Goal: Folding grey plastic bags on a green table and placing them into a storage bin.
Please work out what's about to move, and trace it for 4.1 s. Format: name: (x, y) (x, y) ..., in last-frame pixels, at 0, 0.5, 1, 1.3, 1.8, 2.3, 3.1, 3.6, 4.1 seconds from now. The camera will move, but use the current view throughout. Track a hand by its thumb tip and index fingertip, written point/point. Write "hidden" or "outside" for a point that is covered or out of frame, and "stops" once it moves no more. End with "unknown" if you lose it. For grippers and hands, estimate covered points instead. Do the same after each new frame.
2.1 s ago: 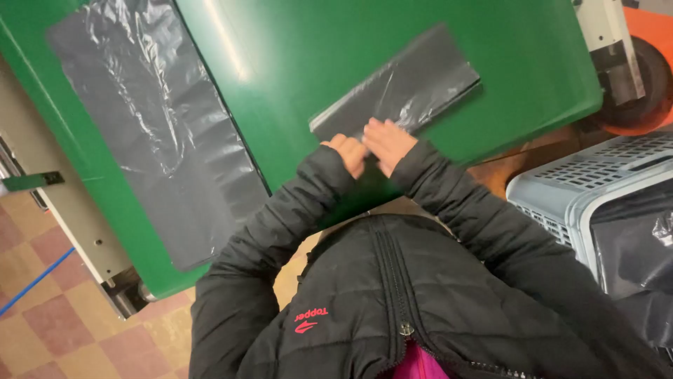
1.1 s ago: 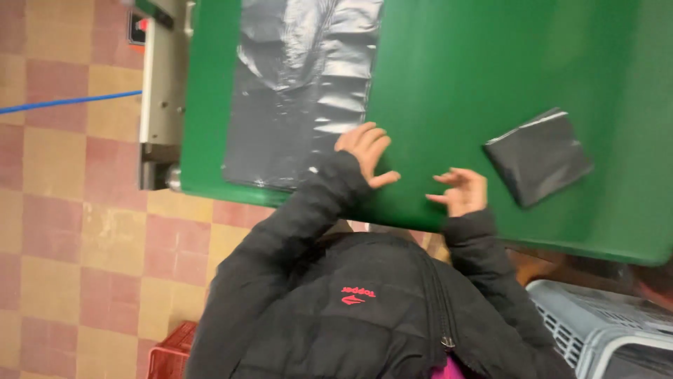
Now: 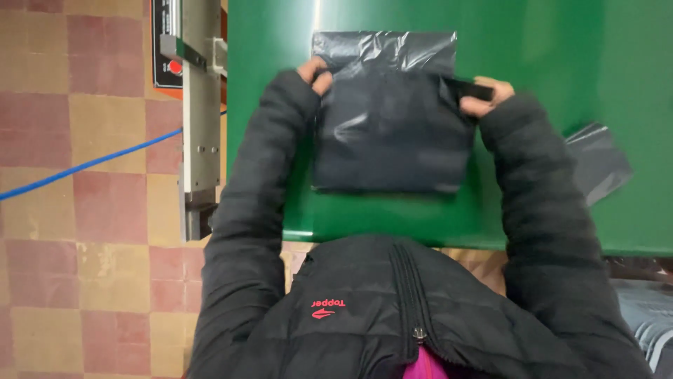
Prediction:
grey plastic bag: (596, 161) (596, 161) (596, 161) (596, 161) (596, 161) (596, 161) (611, 141) hidden hidden
grey plastic bag: (391, 121) (382, 108) (384, 103) (375, 133) (383, 143) (416, 155) (573, 168) (550, 152) (613, 188)
left hand: (330, 76)/(324, 66) (327, 40)/(320, 40) (343, 48)/(322, 35) (283, 91)/(330, 96) (330, 179)/(332, 164) (387, 133)/(380, 154) (568, 153)/(553, 142) (564, 137)/(557, 120) (622, 184)/(649, 178)
right hand: (463, 104)/(463, 92) (418, 51)/(433, 22) (428, 42)/(431, 27) (434, 139)/(428, 135) (421, 177)/(416, 161) (417, 195)/(412, 191) (610, 191)/(648, 187) (587, 172)/(632, 162) (653, 229)/outside

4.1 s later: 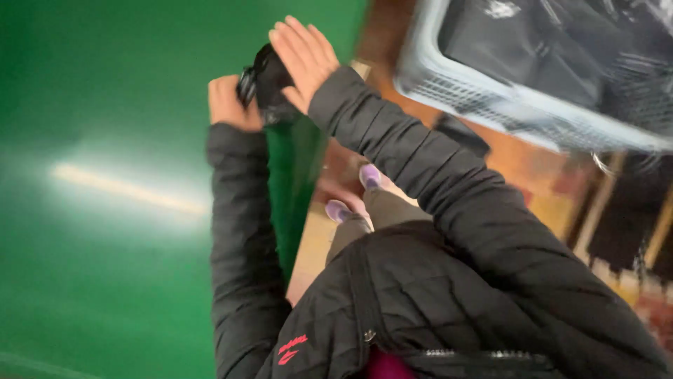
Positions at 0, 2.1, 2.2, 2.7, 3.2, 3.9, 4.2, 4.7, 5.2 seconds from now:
grey plastic bag: hidden (192, 312) (192, 312) (181, 318) (169, 326) (165, 248) (153, 253) (171, 279) (166, 291)
left hand: (251, 98)/(240, 82) (323, 266)/(298, 274) (305, 280)/(265, 289) (279, 301)/(246, 304) (259, 335)/(237, 337) (100, 302)/(95, 309) (91, 305)/(84, 314) (148, 332)/(158, 291) (212, 326)/(188, 326)

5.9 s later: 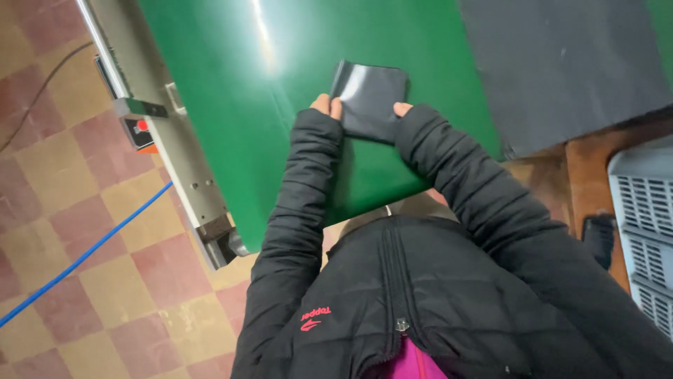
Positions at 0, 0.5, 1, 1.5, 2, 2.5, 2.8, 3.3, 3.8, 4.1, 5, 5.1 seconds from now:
grey plastic bag: (370, 101) (346, 114) (346, 114) (346, 114) (346, 114) (346, 114) (346, 114) (346, 114) (346, 114) (346, 114) hidden hidden
grey plastic bag: (563, 63) (563, 63) (546, 23) (485, 21) (493, 13) (506, 45) (519, 39) (543, 55) (545, 46) (563, 37) (398, 95) (413, 107)
left hand: (339, 104)/(329, 109) (471, 166)/(476, 128) (537, 119)/(539, 107) outside outside (422, 32)/(442, 32) (489, 92)/(488, 65) (514, 55)/(511, 72) (534, 27)/(516, 23) (538, 51)/(524, 44) (381, 84)/(362, 74) (404, 108)/(405, 92)
right hand: (399, 125)/(398, 124) (516, 166)/(508, 158) (671, 107)/outside outside outside (588, 48)/(586, 36) (586, 53)/(585, 42) (542, 106)/(525, 90) (581, 58)/(563, 53) (577, 48)/(578, 24) (412, 99)/(439, 56) (431, 104)/(449, 50)

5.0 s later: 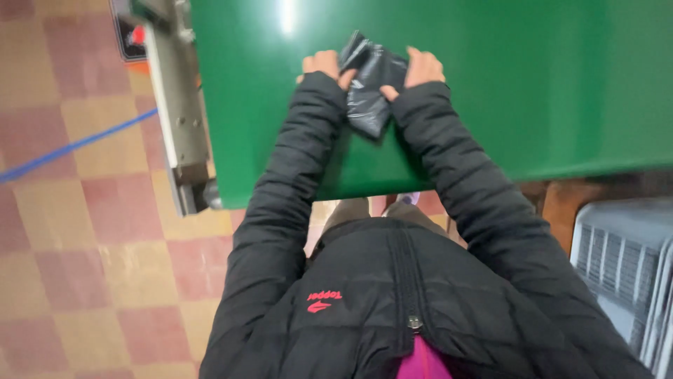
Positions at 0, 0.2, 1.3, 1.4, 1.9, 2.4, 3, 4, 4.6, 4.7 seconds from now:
grey plastic bag: (371, 84) (395, 98) (630, 294) (658, 306) (667, 298) hidden hidden hidden hidden hidden
grey plastic bag: hidden hidden hidden hidden hidden (271, 62) (271, 62) (320, 66) (318, 22) (317, 23)
left hand: (353, 73)/(334, 61) (375, 99)/(376, 83) outside outside (608, 277)/(628, 273) (494, 225)/(473, 229) (371, 179)/(348, 147) (296, 183)/(293, 176) outside outside
right hand: (384, 90)/(411, 48) (401, 97)/(420, 43) (630, 319)/(641, 300) (651, 324)/(663, 305) (612, 285)/(617, 268) outside (395, 113)/(382, 97) (418, 125)/(418, 113) outside outside

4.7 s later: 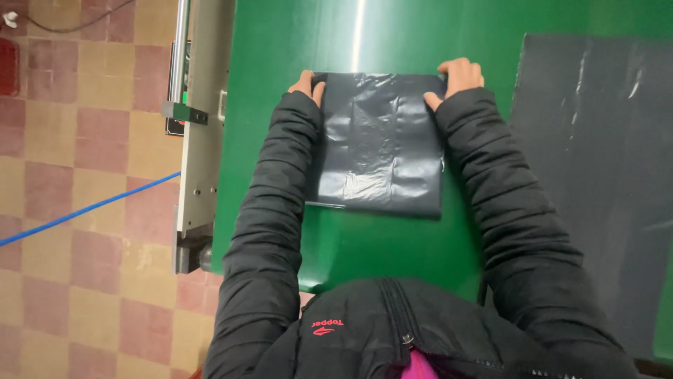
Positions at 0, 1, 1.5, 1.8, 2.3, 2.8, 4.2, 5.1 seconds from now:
grey plastic bag: (379, 144) (362, 186) (394, 223) (402, 216) (365, 210) stops
grey plastic bag: (597, 168) (597, 168) (597, 168) (597, 168) (597, 168) (541, 169) (490, 181) (514, 209)
left hand: (322, 82)/(312, 78) (312, 193)/(298, 164) (364, 202)/(365, 207) (372, 207)/(360, 204) (455, 294)/(453, 276) (514, 332)/(527, 300) (504, 196)/(510, 182) (482, 278)/(479, 271)
right hand: (429, 92)/(443, 72) (403, 215)/(397, 200) (381, 252)/(379, 235) (418, 229)/(421, 223) (626, 310)/(666, 321) (609, 298)/(645, 286) (601, 157)/(610, 148) (537, 287)/(537, 273)

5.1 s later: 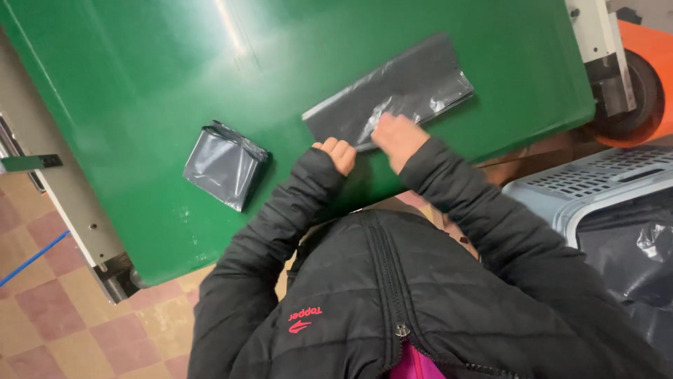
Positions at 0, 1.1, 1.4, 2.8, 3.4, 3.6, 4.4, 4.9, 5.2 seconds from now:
grey plastic bag: (391, 95) (326, 132) (228, 158) outside (622, 355) (639, 359) hidden hidden hidden
grey plastic bag: hidden hidden hidden hidden hidden hidden (383, 138) (368, 90) (362, 91)
left hand: (351, 167)/(347, 163) (300, 137)/(289, 129) (206, 151)/(190, 147) (476, 308)/(467, 302) (494, 314)/(484, 306) (467, 308)/(458, 304) (370, 240)/(364, 221) (360, 197)/(361, 177) (351, 201)/(352, 192)
right hand: (390, 147)/(382, 135) (337, 128)/(342, 95) (242, 165)/(246, 142) outside outside (634, 369)/(651, 370) (478, 224)/(498, 217) (478, 117)/(513, 105) (499, 122)/(506, 100)

